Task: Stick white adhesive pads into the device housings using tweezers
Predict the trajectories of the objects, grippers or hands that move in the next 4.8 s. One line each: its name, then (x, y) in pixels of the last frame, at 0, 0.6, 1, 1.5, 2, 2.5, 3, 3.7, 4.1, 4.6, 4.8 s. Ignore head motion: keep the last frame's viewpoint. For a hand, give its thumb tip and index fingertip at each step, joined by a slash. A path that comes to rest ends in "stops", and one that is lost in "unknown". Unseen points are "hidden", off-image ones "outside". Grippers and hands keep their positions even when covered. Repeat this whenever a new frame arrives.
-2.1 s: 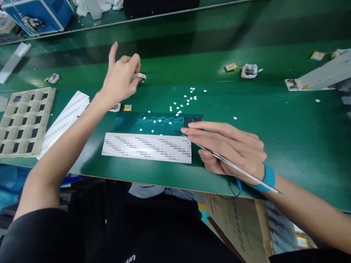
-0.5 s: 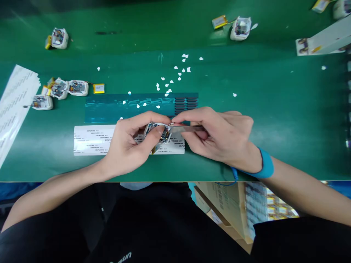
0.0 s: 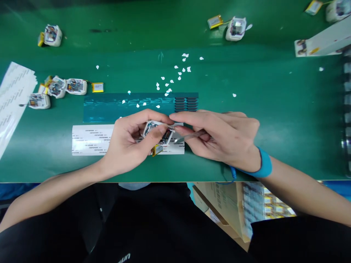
metal tweezers: (188, 137) (187, 139) (193, 132) (191, 148) (186, 135) (177, 143) (171, 145) (183, 111) (233, 76) (208, 95) (202, 100)
white device housing with battery: (159, 134) (157, 130) (158, 132) (159, 135) (157, 132) (158, 132) (161, 131) (165, 136) (169, 142) (169, 138) (169, 139)
left hand: (170, 126)/(171, 130) (160, 123)/(165, 126) (164, 122)/(168, 131) (162, 127)/(170, 132) (163, 124)/(168, 128) (163, 123)/(166, 127) (167, 128)/(168, 125) (172, 135)/(164, 133) (174, 140)/(176, 141) (173, 136)/(169, 138) (173, 135)/(169, 138)
right hand: (179, 123)/(171, 117) (180, 123)/(171, 126) (186, 118)/(174, 125) (181, 125)/(169, 129) (190, 112)/(176, 110) (185, 120)/(172, 122) (184, 123)/(168, 126) (164, 130)/(177, 135) (203, 87)/(191, 118) unknown

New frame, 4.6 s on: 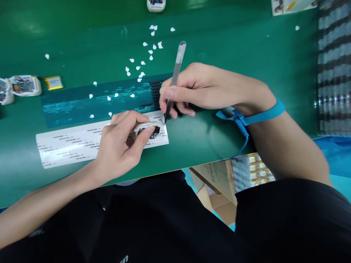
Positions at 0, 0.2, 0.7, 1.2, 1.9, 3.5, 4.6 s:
metal tweezers: (178, 74) (174, 81) (186, 52) (175, 65) (170, 69) (178, 79) (196, 128)
white device housing with battery: (148, 131) (148, 131) (145, 132) (156, 136) (155, 137) (140, 117) hidden
left hand: (152, 127)/(148, 131) (152, 127)/(148, 130) (154, 130)/(152, 131) (164, 150)/(169, 129) (164, 150)/(168, 131) (142, 115)/(150, 115) (102, 85)/(97, 88)

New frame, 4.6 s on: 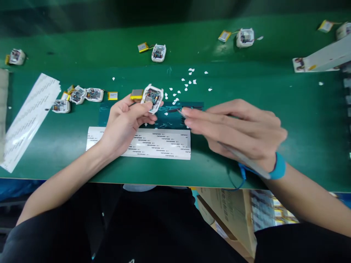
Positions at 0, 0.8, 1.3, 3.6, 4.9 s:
metal tweezers: (228, 148) (204, 166) (204, 166) (191, 133) (200, 131)
white device housing with battery: (152, 98) (160, 118) (161, 119) (68, 49) (68, 49)
white device housing with battery: (159, 53) (159, 53) (159, 53) (180, 123) (175, 131)
left hand: (152, 103)/(148, 103) (163, 122)/(152, 127) (164, 123)/(154, 129) (181, 126)/(175, 115) (187, 126)/(192, 127)
right hand: (199, 125)/(180, 125) (185, 141)/(169, 148) (183, 143)/(172, 146) (190, 126)/(182, 117) (196, 121)/(183, 120)

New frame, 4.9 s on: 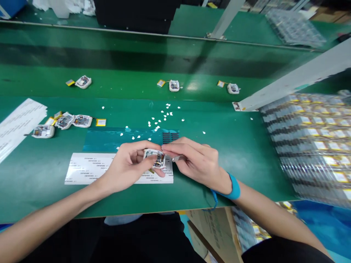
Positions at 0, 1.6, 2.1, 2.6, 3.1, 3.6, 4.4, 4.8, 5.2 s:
metal tweezers: (175, 159) hidden (170, 167) (164, 180) (181, 150) (188, 138) (184, 143) (187, 140) (181, 141)
white device housing with battery: (155, 159) hidden (152, 157) (138, 168) (147, 166) (163, 169) (163, 168) (161, 168) (162, 171)

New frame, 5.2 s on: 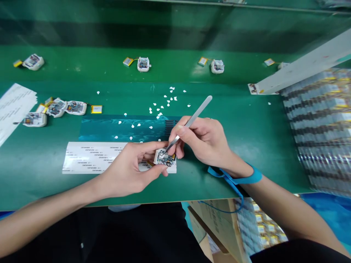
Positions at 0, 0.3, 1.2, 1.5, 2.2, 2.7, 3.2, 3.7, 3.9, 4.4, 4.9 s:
metal tweezers: (188, 124) (187, 124) (199, 108) (197, 108) (207, 107) (204, 140) (188, 168) (191, 172) (197, 163) (198, 157) (204, 153)
white device housing with battery: (165, 158) (165, 158) (169, 149) (173, 141) (170, 145) hidden (137, 123) (142, 129) (144, 129) (140, 123) (151, 125)
left hand: (168, 166)/(180, 159) (169, 166)/(179, 159) (160, 148)/(160, 153) (165, 143)/(172, 140) (164, 148)/(175, 148) (133, 105)/(135, 111) (148, 125)/(141, 124) (155, 130)/(135, 135) (156, 128)/(141, 134) (153, 124)/(138, 126) (157, 126)/(138, 124)
right hand: (174, 127)/(173, 143) (172, 129)/(171, 143) (181, 113)/(180, 124) (180, 115)/(177, 125) (187, 108)/(176, 107) (181, 129)/(165, 124) (163, 151)/(153, 152) (167, 154)/(153, 153) (168, 151)/(155, 148) (171, 143)/(157, 141) (174, 137)/(162, 136)

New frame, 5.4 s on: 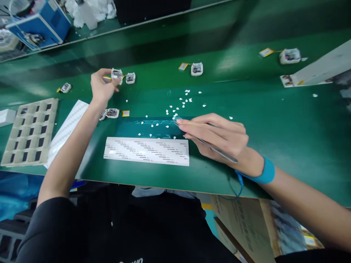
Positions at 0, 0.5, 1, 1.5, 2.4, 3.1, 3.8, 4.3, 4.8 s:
metal tweezers: (207, 143) (202, 132) (194, 134) (194, 143) (195, 154) (198, 137) (189, 140) (182, 148) (196, 126)
white device housing with battery: (116, 75) (108, 89) stops
white device housing with battery: (131, 77) (132, 84) (177, 131) (174, 131) (173, 134) (175, 136) (173, 135) (174, 136) (175, 139)
left hand: (124, 77)/(117, 75) (138, 86)/(130, 81) (189, 131)/(176, 123) (183, 134)/(185, 123) (178, 137)/(185, 127) (183, 136)/(184, 134) (177, 136)/(178, 128) (180, 139)/(176, 134) (185, 138)/(173, 137)
right hand: (185, 133)/(178, 130) (189, 130)/(184, 133) (184, 131)/(184, 126) (183, 131)/(179, 128) (184, 134)/(177, 133) (190, 126)/(184, 128) (194, 126)/(179, 126) (193, 133)/(179, 132) (177, 134)/(180, 138)

